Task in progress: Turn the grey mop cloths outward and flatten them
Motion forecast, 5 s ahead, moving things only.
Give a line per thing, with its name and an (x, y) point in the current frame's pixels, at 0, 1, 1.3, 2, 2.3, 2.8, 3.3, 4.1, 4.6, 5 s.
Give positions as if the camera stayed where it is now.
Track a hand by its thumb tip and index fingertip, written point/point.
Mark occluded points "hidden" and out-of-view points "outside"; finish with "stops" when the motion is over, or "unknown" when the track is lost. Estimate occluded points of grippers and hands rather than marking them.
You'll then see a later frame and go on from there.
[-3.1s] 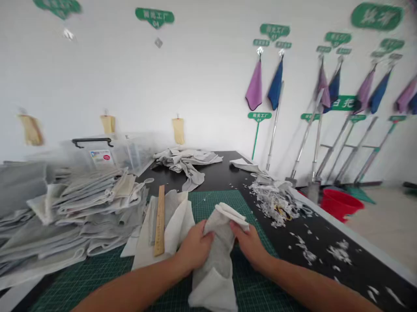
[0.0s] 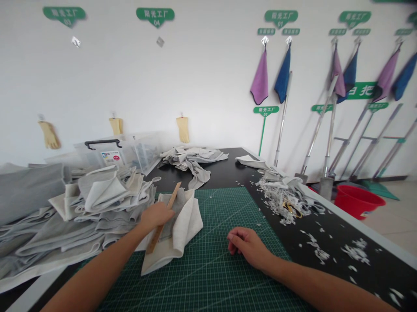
wooden ruler: (164, 217) (191, 243) (178, 250) (168, 248) (175, 241) (179, 196) (202, 200) (187, 192) (175, 201) (176, 199)
grey mop cloth: (198, 175) (198, 175) (198, 175) (198, 175) (198, 175) (198, 175) (213, 180) (217, 185) (215, 185) (220, 186)
layered grey and white mop cloths: (176, 229) (176, 229) (162, 224) (153, 226) (155, 225) (167, 231) stops
left hand: (172, 210)/(166, 213) (199, 237)/(200, 222) (187, 242)/(188, 235) (174, 245)/(174, 241) (182, 235)/(182, 230) (186, 194)/(184, 194) (200, 206)/(198, 209) (186, 199)/(183, 199) (173, 208)/(169, 211) (186, 196)/(181, 199)
right hand: (229, 234)/(229, 244) (228, 236)/(228, 244) (228, 237)/(228, 245) (228, 237)/(228, 245) (229, 237)/(228, 245) (229, 238)/(229, 246) (229, 239)/(229, 245) (232, 213)/(231, 210) (229, 193)/(229, 196) (228, 172)/(227, 171)

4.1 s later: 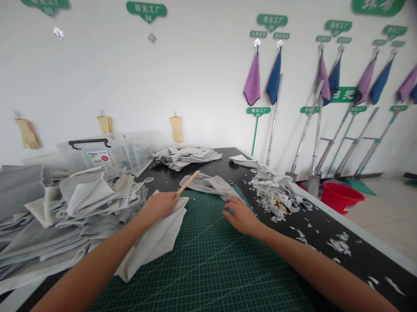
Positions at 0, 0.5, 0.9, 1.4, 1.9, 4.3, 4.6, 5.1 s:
wooden ruler: (179, 192) (167, 201) (168, 199) (151, 217) stops
grey mop cloth: (210, 185) (208, 184) (213, 185) (219, 201) (208, 204) (199, 221) (193, 234) (204, 238)
left hand: (179, 199)/(176, 199) (165, 209)/(161, 211) (178, 196)/(173, 199) (210, 191)/(209, 186) (182, 185)/(181, 186) (164, 178)/(164, 188) (167, 181)/(169, 185) (183, 192)/(184, 201)
right hand: (225, 211)/(224, 208) (222, 192)/(222, 195) (221, 171)/(220, 170) (213, 179)/(211, 177) (229, 177)/(238, 170) (231, 172)/(237, 185) (235, 176)/(240, 187) (219, 185)/(229, 199)

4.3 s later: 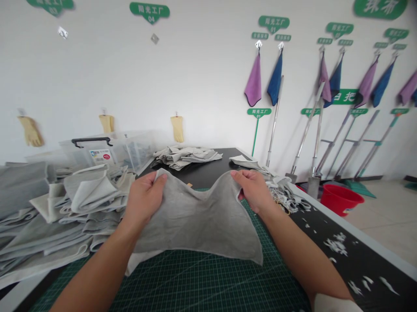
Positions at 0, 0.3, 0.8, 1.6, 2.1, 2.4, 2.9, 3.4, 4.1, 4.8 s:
grey mop cloth: (199, 218) (193, 230) (204, 233) (212, 252) (216, 257) (218, 259) (205, 258) (213, 267) (230, 263) (232, 254)
left hand: (166, 176)/(165, 186) (169, 180)/(171, 184) (184, 190)/(185, 199) (205, 212)/(210, 202) (211, 220)/(210, 200) (215, 224)/(212, 200) (199, 205)/(207, 207) (208, 229)/(210, 226) (206, 266)/(205, 261) (210, 259)/(218, 222)
right hand: (231, 171)/(237, 185) (234, 175)/(239, 187) (219, 184)/(228, 198) (209, 200)/(207, 213) (203, 210)/(209, 217) (206, 205)/(210, 216) (219, 208)/(224, 219) (223, 213)/(226, 223) (236, 205)/(238, 216) (246, 200)/(246, 212)

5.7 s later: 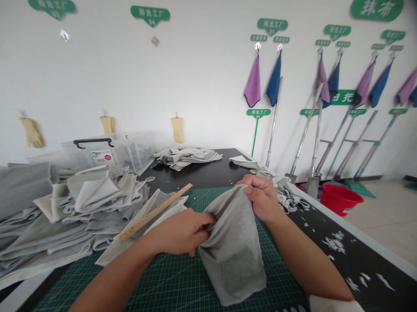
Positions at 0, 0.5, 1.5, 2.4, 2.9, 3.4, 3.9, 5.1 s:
grey mop cloth: (235, 245) (232, 247) (224, 241) (244, 251) (251, 250) (232, 239) (233, 242) (215, 241)
left hand: (207, 234)/(213, 237) (206, 250)/(212, 210) (196, 211)/(197, 215) (201, 252)/(196, 253) (194, 237)/(214, 212) (187, 219)/(185, 220) (188, 216)/(187, 216) (174, 196)/(172, 196)
right hand: (243, 187)/(245, 196) (235, 196)/(240, 204) (245, 197)/(250, 205) (263, 195)/(267, 206) (268, 199)/(272, 208) (261, 196)/(267, 206) (256, 196)/(263, 205) (262, 183)/(266, 194)

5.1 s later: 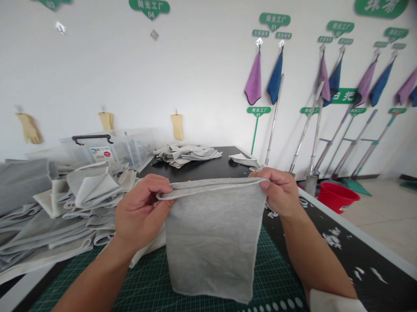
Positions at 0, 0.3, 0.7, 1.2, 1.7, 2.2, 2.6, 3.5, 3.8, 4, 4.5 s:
wooden ruler: (158, 208) (158, 208) (158, 208) (158, 208) (158, 208) (158, 208) (158, 208) (158, 208) (158, 208) (158, 208) (164, 201)
grey mop cloth: (214, 237) (207, 227) (206, 228) (217, 197) (223, 254) (226, 242) (224, 233) (212, 228) (202, 227) (203, 227) (197, 230)
left hand: (174, 193)/(171, 193) (169, 200)/(164, 176) (178, 182)/(187, 180) (185, 192)/(191, 191) (176, 286)/(186, 288) (204, 214)/(206, 216) (206, 206)/(204, 206) (223, 253)/(222, 224) (210, 249)/(201, 223) (209, 234)/(204, 222) (162, 209)/(161, 209)
right hand: (261, 181)/(265, 192) (266, 186)/(266, 195) (235, 178)/(236, 184) (250, 191)/(248, 192) (269, 284)/(266, 285) (254, 225)/(257, 231) (249, 214)/(253, 219) (243, 214)/(247, 218) stops

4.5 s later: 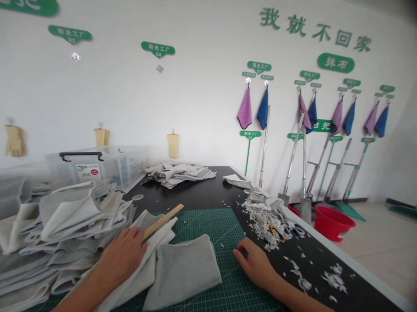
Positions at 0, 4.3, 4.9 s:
wooden ruler: (149, 231) (181, 203) (176, 201)
grey mop cloth: hidden (206, 200) (214, 210)
left hand: (145, 243)/(144, 242) (168, 207)/(173, 209) (156, 205)/(160, 205)
right hand: (237, 250)/(239, 254) (239, 262)/(240, 261) (238, 261)/(240, 260)

